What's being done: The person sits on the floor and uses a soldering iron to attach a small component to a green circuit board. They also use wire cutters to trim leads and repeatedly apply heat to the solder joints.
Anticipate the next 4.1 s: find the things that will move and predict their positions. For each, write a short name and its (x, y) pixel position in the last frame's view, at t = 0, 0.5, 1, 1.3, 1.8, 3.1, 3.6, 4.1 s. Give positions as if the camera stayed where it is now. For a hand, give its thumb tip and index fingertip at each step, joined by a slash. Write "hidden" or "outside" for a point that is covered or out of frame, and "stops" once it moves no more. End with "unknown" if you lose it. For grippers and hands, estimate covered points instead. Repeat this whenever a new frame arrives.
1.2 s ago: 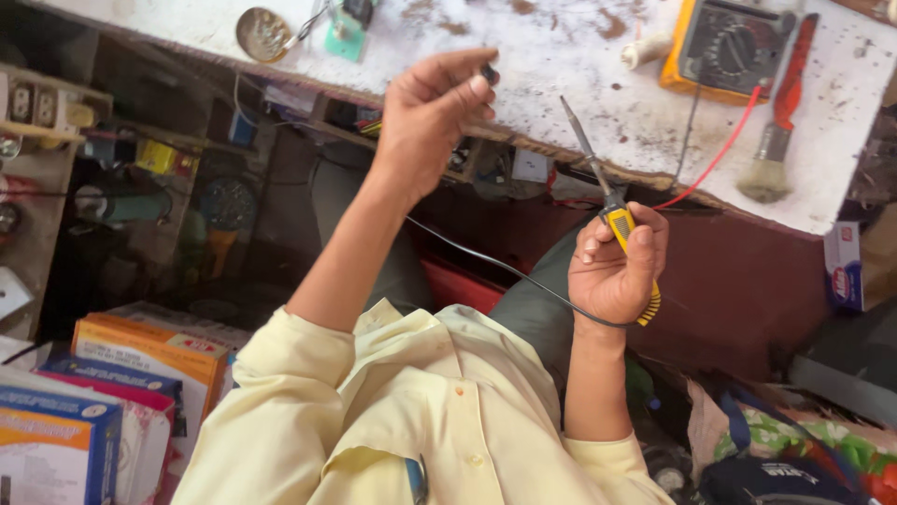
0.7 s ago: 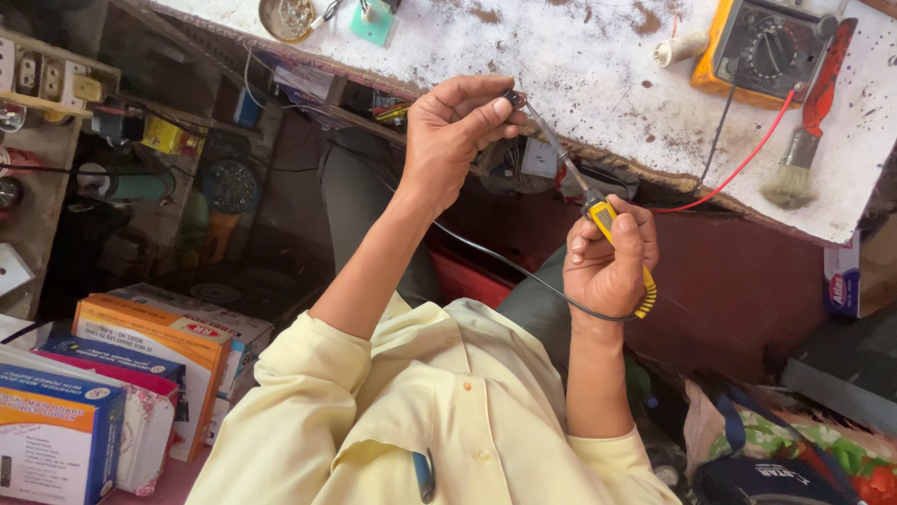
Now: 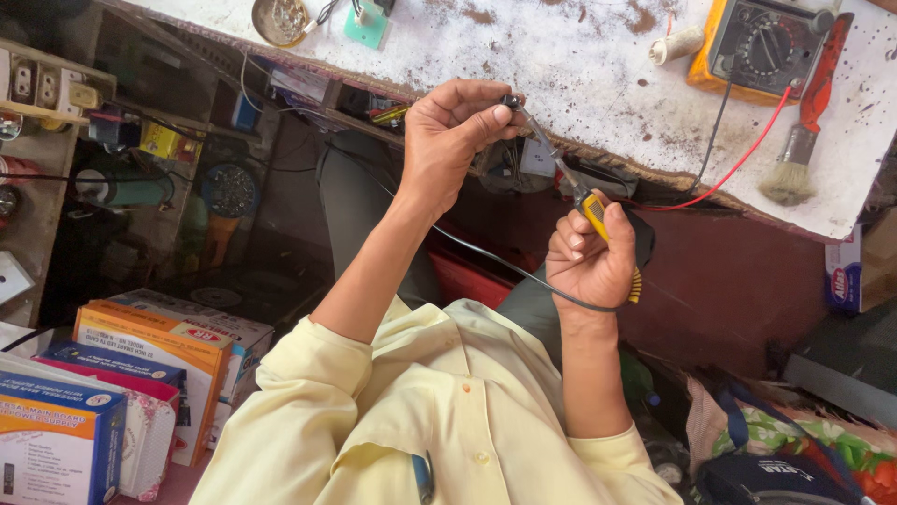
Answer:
yellow-handled soldering iron: (589, 205) (591, 206) (594, 207) (534, 194) outside hidden hidden hidden
small black component: (512, 102) (512, 103) (508, 102) (429, 106) (195, 244) (522, 116) hidden hidden
round metal flux tin: (280, 18) (280, 18) (280, 18) (280, 18) (280, 18) (280, 18) (280, 18) (264, 44)
left hand: (502, 112)/(503, 91) (501, 112)/(502, 93) (499, 111)/(500, 91) (417, 117)/(416, 95) (193, 251)/(180, 243) (360, 80)/(337, 55) (311, 50)/(257, 10) (307, 51)/(269, 45)
right hand: (622, 209)/(595, 196) (621, 210)/(594, 199) (625, 210)/(599, 199) (569, 191)/(546, 178) outside (540, 118)/(530, 106) (383, 49)/(377, 40) (289, 22)/(288, 11)

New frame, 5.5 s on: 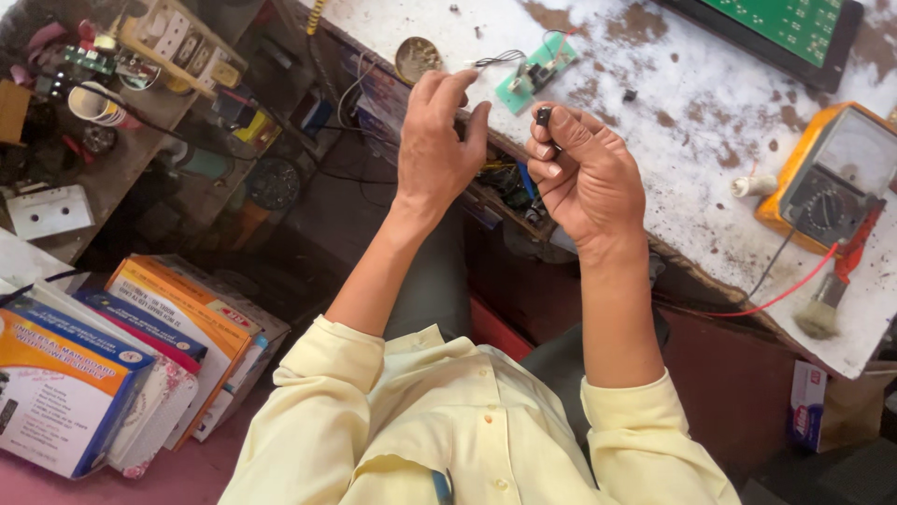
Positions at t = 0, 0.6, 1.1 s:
small black component: (544, 116) (632, 162) (658, 173)
small green circuit board: (537, 72) (556, 52) (564, 91)
left hand: (483, 105)/(471, 72) (547, 94)/(533, 35) (558, 122)/(542, 84)
right hand: (563, 112)/(542, 113) (649, 165)/(639, 159) (669, 182)/(664, 171)

